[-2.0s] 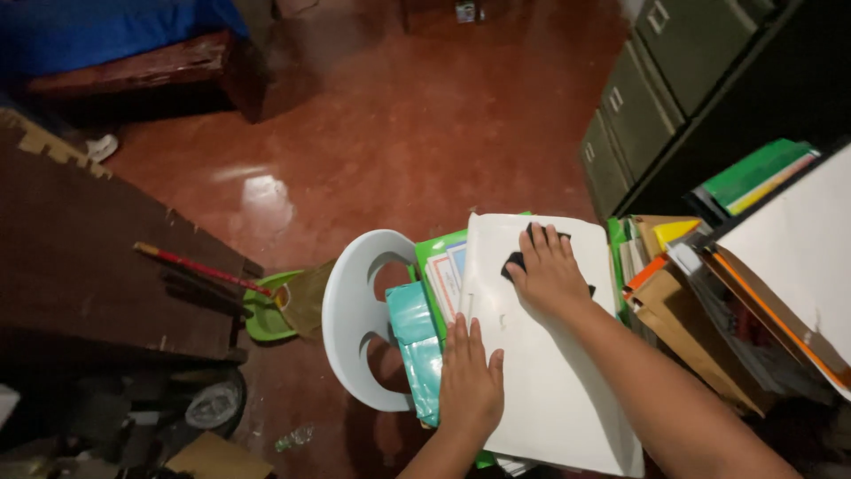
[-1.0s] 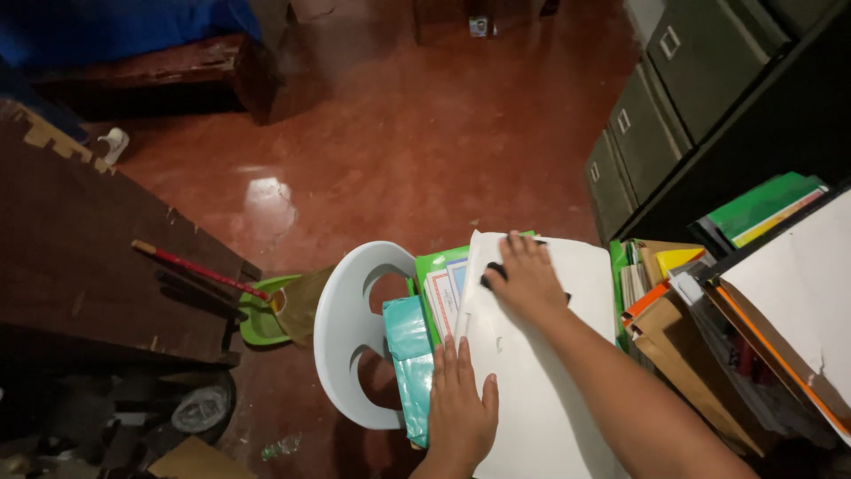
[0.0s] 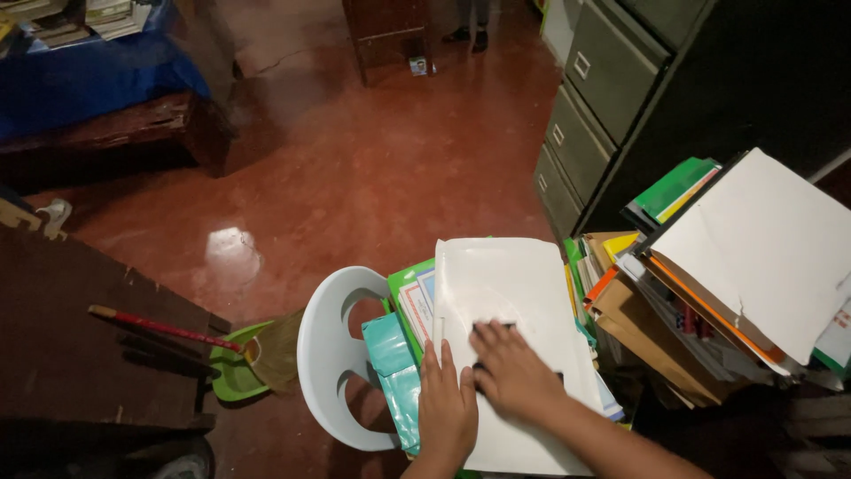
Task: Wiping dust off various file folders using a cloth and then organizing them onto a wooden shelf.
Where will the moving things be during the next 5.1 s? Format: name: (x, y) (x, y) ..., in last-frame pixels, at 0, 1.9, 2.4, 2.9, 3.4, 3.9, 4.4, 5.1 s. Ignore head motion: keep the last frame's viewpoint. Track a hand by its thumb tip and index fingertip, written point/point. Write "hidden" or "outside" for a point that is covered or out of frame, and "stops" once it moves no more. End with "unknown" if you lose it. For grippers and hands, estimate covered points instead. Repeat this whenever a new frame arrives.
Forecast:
white folder with fastener: (512, 349) (500, 349) (503, 344) (498, 346) (463, 345) (447, 353) (496, 347) (497, 351)
black cloth: (508, 357) hidden hidden (562, 310) (532, 298) (506, 288) (506, 316) (506, 353)
left hand: (470, 374)/(445, 346) (389, 418)/(422, 408) (448, 428)/(441, 401) outside/(532, 406) (403, 402)/(431, 392) (385, 411)/(410, 383) (496, 470)/(509, 428) (471, 413)/(440, 374)
right hand: (475, 373)/(475, 335) (502, 392)/(473, 397) (530, 354)/(519, 352) (576, 319)/(561, 302) (559, 335)/(543, 333) (482, 299)/(489, 269) (566, 366)/(548, 356) (485, 373)/(490, 367)

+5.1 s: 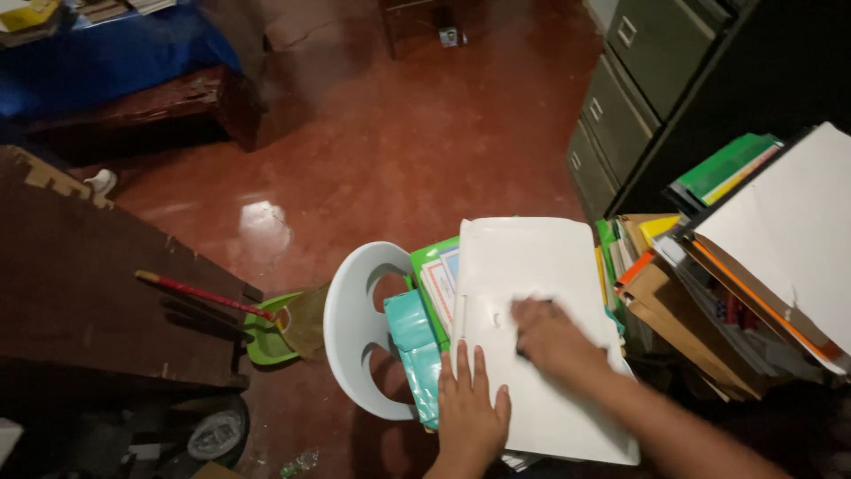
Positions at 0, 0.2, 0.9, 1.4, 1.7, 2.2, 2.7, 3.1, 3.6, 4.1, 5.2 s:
black cloth: (543, 335) (551, 256) (475, 282) (542, 249) (561, 266) (558, 366) (501, 353) (498, 344) (492, 253) (541, 245) (553, 315)
left hand: (505, 390)/(477, 351) (508, 389)/(480, 350) (514, 386)/(483, 349) (510, 385)/(480, 347) (507, 384)/(478, 348) (461, 368)/(456, 342) (456, 363)/(450, 342) (464, 361)/(449, 342) (489, 370)/(461, 339) (487, 368)/(458, 337) (481, 372)/(452, 341)
right hand: (521, 353)/(526, 348) (531, 267)/(544, 237) (452, 292)/(449, 274) (528, 242)/(546, 219) (547, 269)/(566, 242) (527, 378)/(536, 332) (469, 386)/(458, 344) (466, 366)/(454, 327) (467, 254)/(469, 226) (522, 239)/(550, 217) (533, 330)/(555, 294)

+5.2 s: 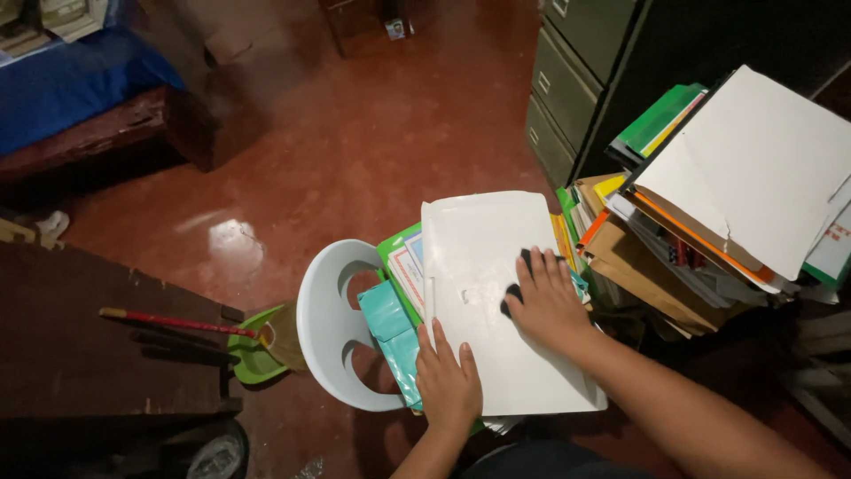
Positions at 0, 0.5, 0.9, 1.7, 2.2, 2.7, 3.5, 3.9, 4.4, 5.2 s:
white folder with fastener: (503, 301) (508, 299) (511, 294) (514, 305) (513, 305) (521, 319) (540, 327) (622, 328) (850, 341) (838, 271)
black cloth: (529, 282) (473, 350) (434, 331) (415, 337) stops
left hand: (466, 348)/(434, 323) (412, 349)/(419, 330) (417, 359)/(408, 339) (428, 369)/(392, 346) (458, 353)/(434, 336) (474, 355)/(451, 344) (465, 362)/(468, 336) (529, 353)/(528, 328) (745, 355)/(737, 341) (784, 298)/(731, 246)
right hand: (509, 299)/(524, 261) (458, 358)/(442, 326) (426, 329)/(419, 315) (542, 298)/(525, 280) (566, 283)/(577, 273) (569, 288)/(578, 275) (602, 329)/(607, 309) (699, 338)/(693, 310) outside outside

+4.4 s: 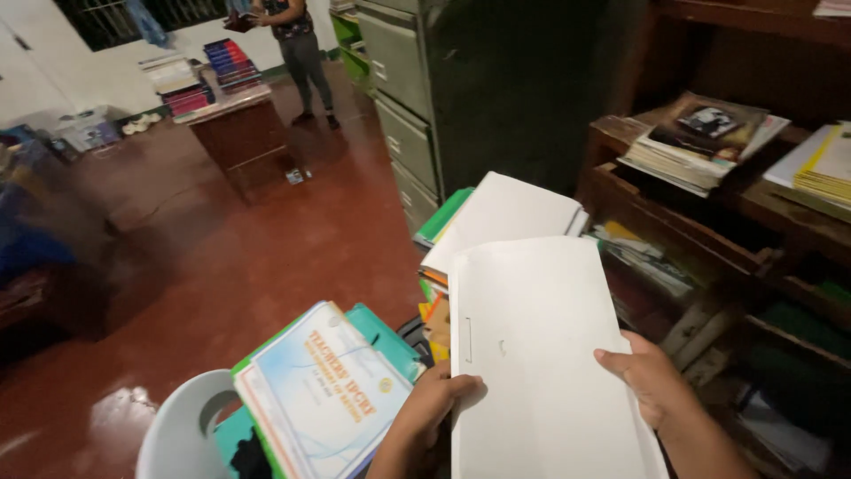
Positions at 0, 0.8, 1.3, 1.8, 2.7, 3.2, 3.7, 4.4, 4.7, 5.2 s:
white folder with fastener: (543, 359) (512, 306) (521, 254) (530, 253) (511, 235) (509, 238) (506, 239) (505, 232) (514, 224) (517, 234)
left hand: (469, 389)/(478, 380) (460, 334)/(451, 303) (465, 264)/(475, 244) (434, 237)/(461, 239) (447, 253)/(438, 250) (441, 251)/(438, 247) (437, 255)/(419, 250) (498, 272)/(475, 260) (506, 265)/(468, 256) (489, 276)/(452, 295)
right hand: (601, 359)/(603, 341) (571, 315)/(562, 299) (579, 276)/(571, 269) (582, 271)/(588, 275) (553, 244)/(559, 242) (557, 252)/(561, 255) (563, 253)/(559, 253) (560, 207)/(552, 199) (532, 209)/(522, 202) (540, 185)/(537, 177)

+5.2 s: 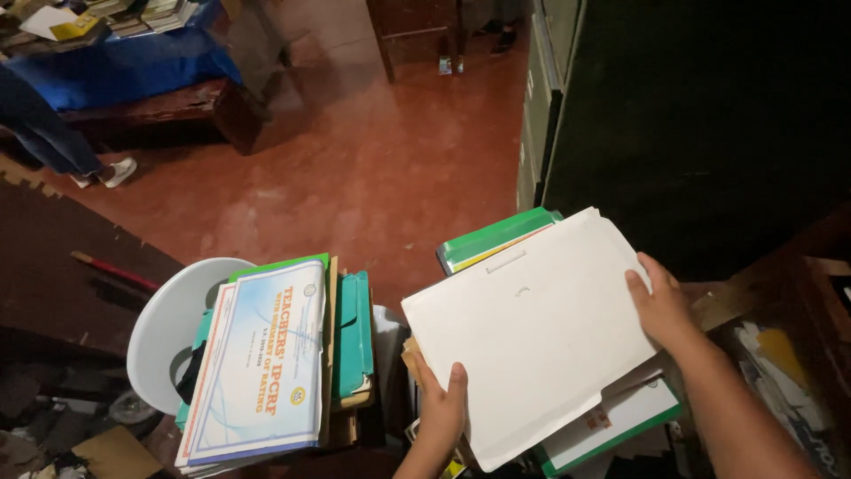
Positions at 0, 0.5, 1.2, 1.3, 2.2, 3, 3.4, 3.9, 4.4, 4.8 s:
white folder with fastener: (535, 333) (544, 325) (545, 330) (543, 337) (579, 478) outside outside hidden hidden hidden
worn white folder with papers: hidden (650, 368) (655, 391) (653, 402) outside hidden hidden hidden hidden hidden
left hand: (457, 367)/(414, 354) (459, 359)/(443, 350) (447, 336)/(440, 344) (444, 336)/(437, 341) (478, 383)/(473, 376) outside outside outside unknown
right hand: (630, 275)/(643, 257) (643, 261)/(640, 271) (646, 297)/(647, 303) (644, 311)/(649, 312) outside outside unknown

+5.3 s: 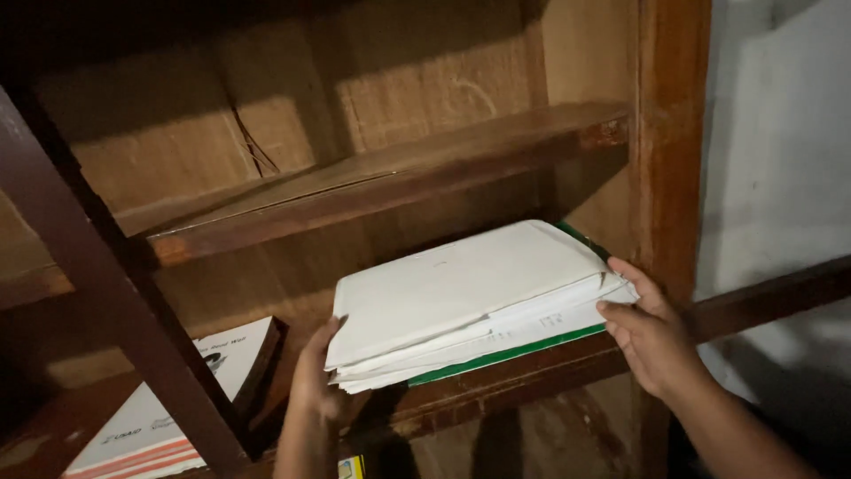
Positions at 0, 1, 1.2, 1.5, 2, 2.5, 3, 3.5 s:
white folder with fastener: (472, 295) (461, 285) (460, 280) (457, 281) (452, 273) (460, 271) (464, 267) (481, 236)
worn white folder with papers: (512, 333) (458, 339) (456, 332) (451, 333) (447, 327) (450, 322) (463, 314) (478, 277)
left hand: (331, 324)/(349, 321) (313, 357)/(320, 324) (316, 343)/(329, 313) (318, 338)/(339, 312) (325, 336)/(342, 314) (331, 325)/(352, 305) (341, 327)/(343, 305) (371, 281)/(376, 277)
right hand: (606, 310)/(607, 262) (521, 311)/(478, 285) (511, 314)/(473, 282) (505, 318)/(472, 279) (481, 327)/(475, 271) (480, 319)/(486, 267) (517, 279)/(513, 257) (524, 247)/(524, 230)

